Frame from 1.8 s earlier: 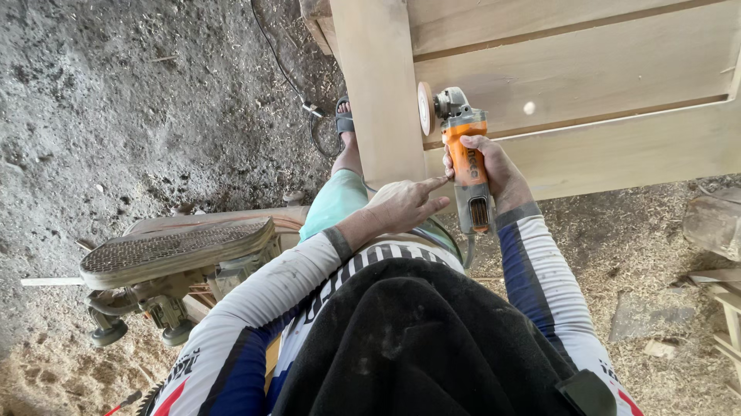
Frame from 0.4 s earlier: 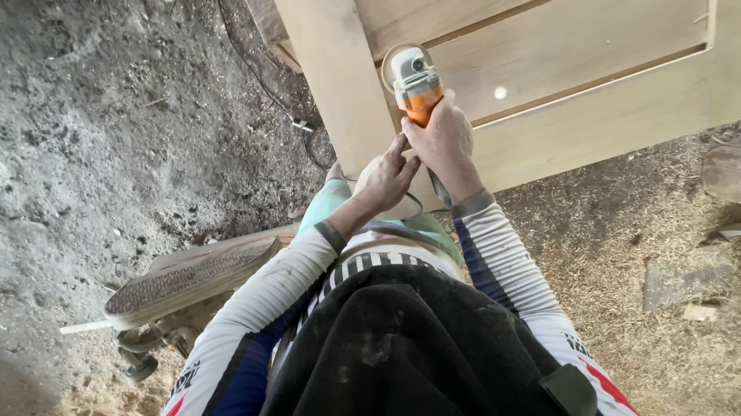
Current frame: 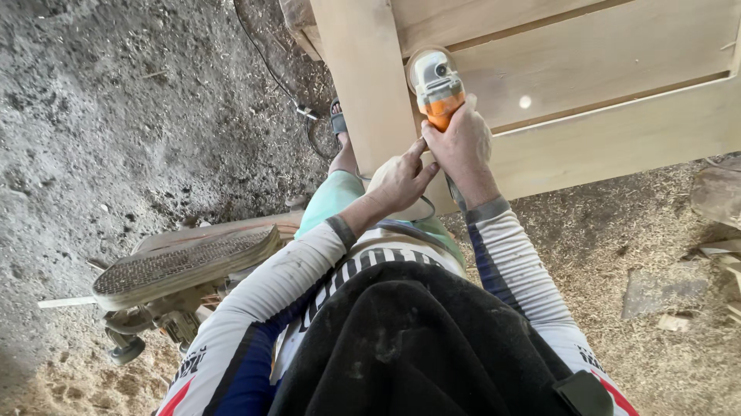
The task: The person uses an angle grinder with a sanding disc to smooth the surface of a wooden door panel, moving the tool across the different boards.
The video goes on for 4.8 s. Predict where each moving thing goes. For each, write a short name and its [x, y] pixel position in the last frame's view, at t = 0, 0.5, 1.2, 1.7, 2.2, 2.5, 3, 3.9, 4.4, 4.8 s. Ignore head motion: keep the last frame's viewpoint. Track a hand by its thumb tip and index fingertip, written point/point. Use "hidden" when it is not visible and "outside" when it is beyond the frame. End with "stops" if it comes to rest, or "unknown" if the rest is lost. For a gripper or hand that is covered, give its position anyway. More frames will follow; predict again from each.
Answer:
orange angle grinder: [442, 106] [455, 153] [449, 104] [537, 83] [449, 136] [453, 139] [445, 124] [424, 120] [452, 128] [427, 139]
left hand: [435, 167]/[428, 136] [434, 173]/[434, 167] [442, 124]/[432, 132] [385, 217]/[379, 219] [446, 157]/[447, 161] [455, 141]/[455, 144] [444, 130]/[451, 129] [430, 125]/[427, 130] [465, 142]/[458, 141] [442, 152]/[441, 149]
right hand: [427, 122]/[460, 109] [434, 170]/[467, 156] [431, 124]/[465, 106] [509, 94]/[540, 83] [435, 152]/[465, 138] [438, 150]/[465, 141] [435, 143]/[462, 126] [419, 133]/[442, 124] [439, 148]/[459, 137] [423, 158]/[437, 140]

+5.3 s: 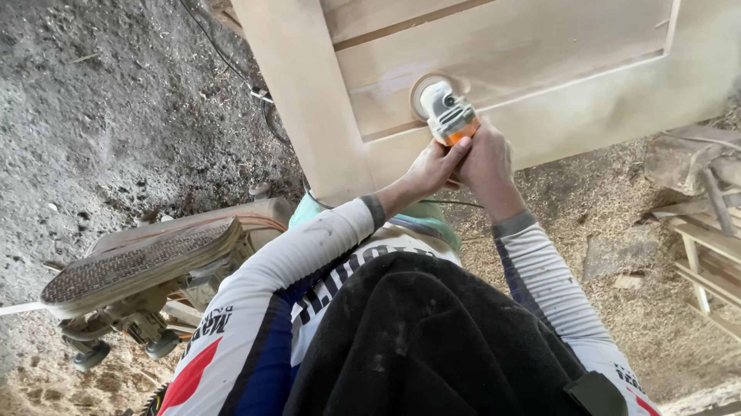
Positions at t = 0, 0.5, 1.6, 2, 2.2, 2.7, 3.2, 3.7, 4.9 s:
orange angle grinder: [456, 125] [466, 113] [475, 110] [407, 121] [430, 115] [461, 107] [405, 121] [420, 140] [427, 137]
left hand: [465, 139]/[459, 136] [478, 124]/[469, 140] [487, 121]/[472, 140] [421, 127]/[411, 130] [445, 123]/[431, 131] [475, 117]/[454, 135] [410, 127]/[396, 140] [427, 152]/[418, 157] [429, 150]/[421, 153]
right hand: [448, 142]/[462, 132] [462, 117]/[463, 123] [455, 121]/[466, 113] [407, 135]/[425, 126] [425, 128]/[438, 122] [473, 100]/[459, 102] [398, 131]/[418, 123] [416, 155]/[433, 147] [425, 149]/[440, 144]

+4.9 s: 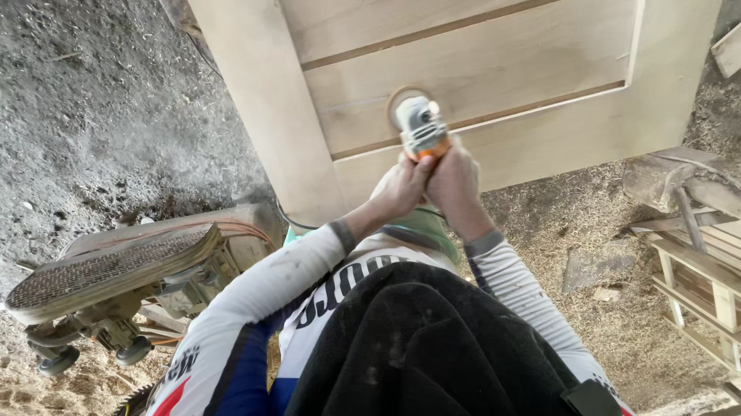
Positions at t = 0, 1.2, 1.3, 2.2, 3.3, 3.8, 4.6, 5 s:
orange angle grinder: [426, 141] [548, 116] [555, 110] [391, 126] [547, 112] [394, 110] [481, 104] [542, 88]
left hand: [428, 154]/[420, 158] [552, 122]/[518, 131] [557, 118]/[520, 130] [394, 139]/[396, 130] [559, 120]/[516, 131] [405, 120]/[401, 124] [493, 114]/[480, 126] [557, 96]/[530, 128]
right hand: [424, 153]/[439, 149] [529, 123]/[540, 124] [531, 120]/[547, 118] [395, 141]/[414, 132] [519, 117]/[529, 109] [395, 135]/[411, 120] [475, 118]/[500, 112] [528, 100]/[544, 101]

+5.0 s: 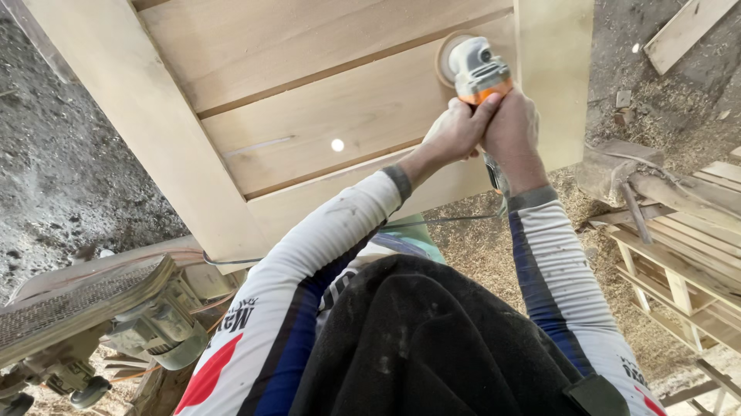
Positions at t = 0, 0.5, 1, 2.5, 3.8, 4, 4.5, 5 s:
orange angle grinder: [484, 87] [426, 109] [308, 133] [361, 122] [392, 105] [382, 111] [471, 95] [526, 148]
left hand: [497, 94]/[479, 126] [431, 121]/[422, 138] [312, 143]/[335, 137] [371, 139]/[372, 138] [397, 113]/[386, 125] [391, 112]/[393, 116] [476, 103]/[472, 113] [498, 229]/[487, 209]
right hand: [472, 100]/[488, 99] [412, 132]/[433, 122] [327, 146]/[338, 137] [370, 140]/[386, 131] [387, 115]/[408, 111] [383, 123]/[395, 114] [468, 108]/[478, 104] [514, 141]/[523, 136]

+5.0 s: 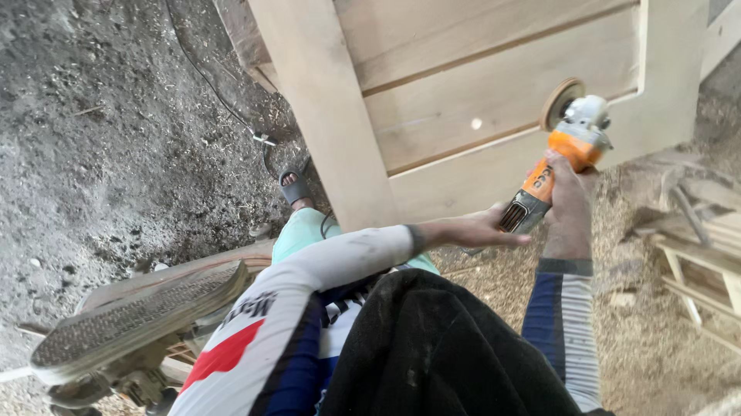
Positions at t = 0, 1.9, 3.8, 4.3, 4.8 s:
orange angle grinder: [560, 159] [567, 221] [496, 165] [527, 175] [512, 170]
black power cord: [326, 222] [254, 108] hidden hidden [429, 122]
left hand: [531, 240]/[518, 221] outside unknown
right hand: [548, 153]/[557, 148] [565, 212]/[565, 202] [479, 177]/[508, 167] [509, 191]/[535, 171] [495, 185]/[519, 161]

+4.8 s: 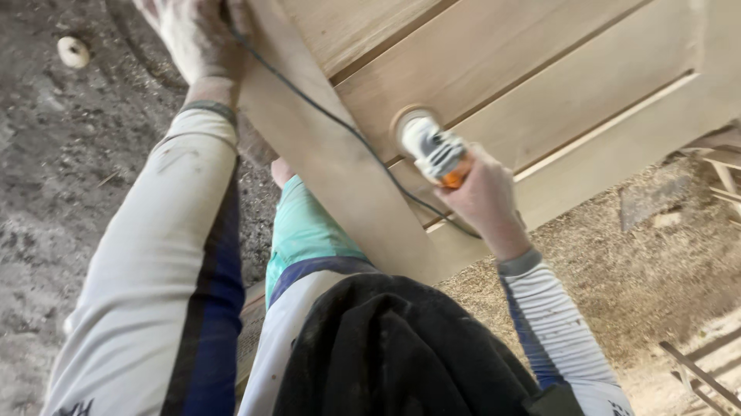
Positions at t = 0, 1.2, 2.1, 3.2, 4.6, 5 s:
orange angle grinder: [446, 164] [632, 77] [441, 147] [610, 61] [497, 126] [598, 84]
black power cord: [350, 127] [403, 125] [367, 173] [412, 149] [381, 180] [399, 173]
left hand: [223, 3]/[226, 1] [253, 17]/[250, 21] outside [269, 6]/outside [231, 35]/outside [238, 37]/outside
right hand: [431, 185]/[451, 151] [610, 83]/[628, 80] [431, 170]/[451, 137] [587, 67]/[610, 57] [480, 150]/[508, 124] [571, 95]/[595, 87]

